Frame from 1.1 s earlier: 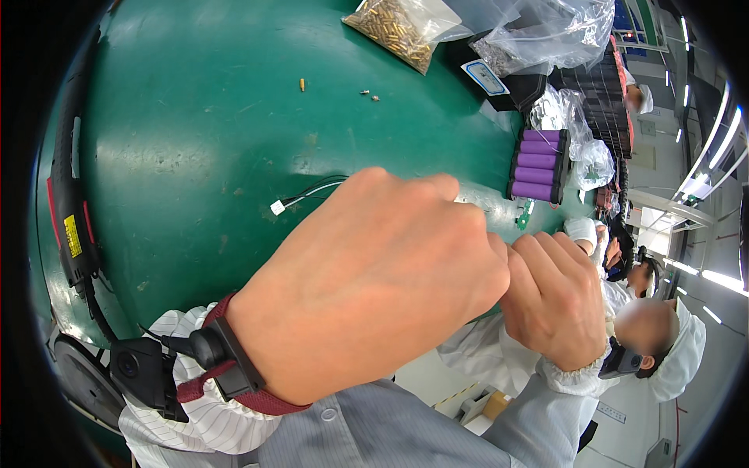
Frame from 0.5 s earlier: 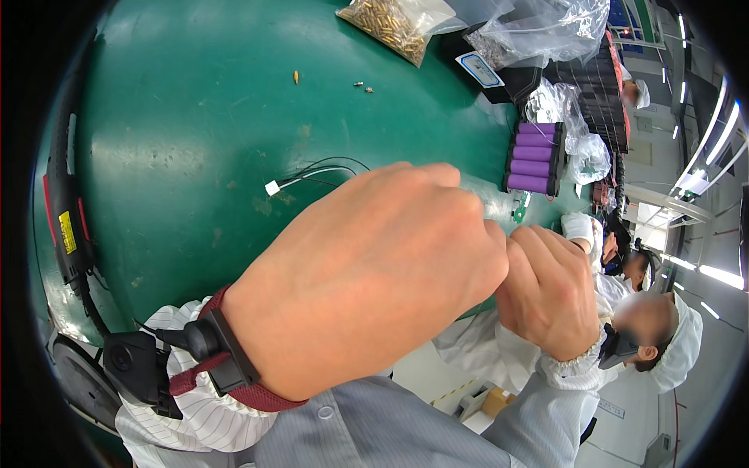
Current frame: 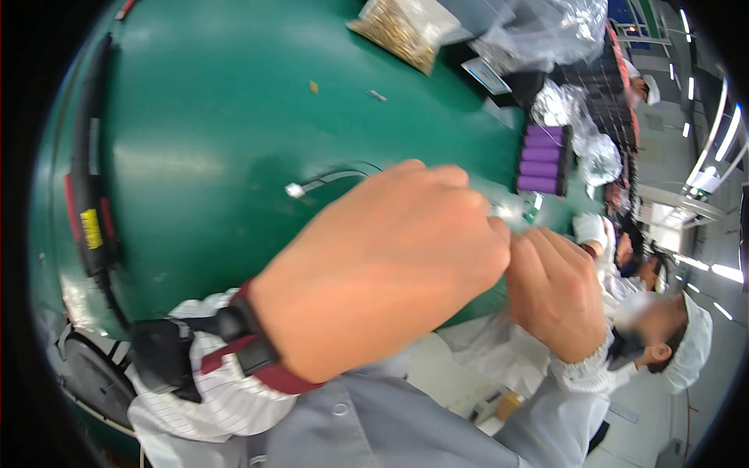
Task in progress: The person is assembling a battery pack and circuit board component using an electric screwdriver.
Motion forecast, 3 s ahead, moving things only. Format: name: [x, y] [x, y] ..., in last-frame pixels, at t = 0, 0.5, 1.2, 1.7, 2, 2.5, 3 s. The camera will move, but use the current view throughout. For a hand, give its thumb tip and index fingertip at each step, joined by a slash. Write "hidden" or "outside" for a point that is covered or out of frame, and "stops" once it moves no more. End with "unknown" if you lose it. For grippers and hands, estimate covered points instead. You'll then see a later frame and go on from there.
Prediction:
small brass standoff: [314, 88] [373, 130] [496, 241] [551, 240] [498, 264] [494, 262] hidden
left hand: [452, 274]/[445, 255] [318, 81]/[313, 65] [518, 271]/[460, 220] [505, 253]/[499, 187] [426, 273]/[452, 235] [430, 260]/[457, 236] [428, 257]/[455, 237]
right hand: [504, 270]/[513, 266] [558, 187]/[547, 182] [493, 255]/[517, 252] [540, 238]/[564, 226] [497, 271]/[501, 255] [499, 269]/[503, 254] [505, 270]/[508, 255]

